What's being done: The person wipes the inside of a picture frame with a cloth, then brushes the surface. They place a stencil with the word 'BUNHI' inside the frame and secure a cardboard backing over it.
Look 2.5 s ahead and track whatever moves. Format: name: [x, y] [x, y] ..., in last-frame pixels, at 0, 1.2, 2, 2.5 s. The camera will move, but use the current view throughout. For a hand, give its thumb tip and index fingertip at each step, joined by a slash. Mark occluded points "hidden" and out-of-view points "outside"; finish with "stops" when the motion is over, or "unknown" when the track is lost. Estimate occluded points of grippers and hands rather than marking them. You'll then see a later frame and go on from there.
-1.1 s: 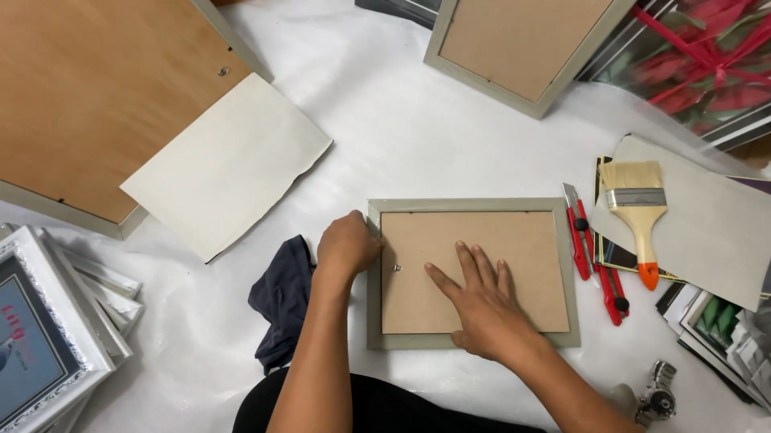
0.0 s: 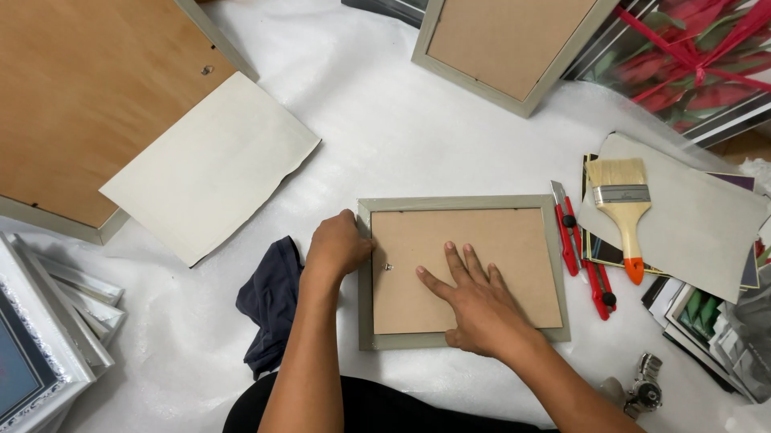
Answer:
grey picture frame with cardboard backing: [464, 272] [503, 283] [476, 265] [479, 263]
left hand: [366, 247]/[353, 234] [433, 313]/[444, 269] [428, 340]/[440, 294] [422, 339]/[404, 308]
right hand: [461, 335]/[421, 269] [568, 330]/[545, 269] [550, 304]/[523, 273] [541, 311]/[531, 266]

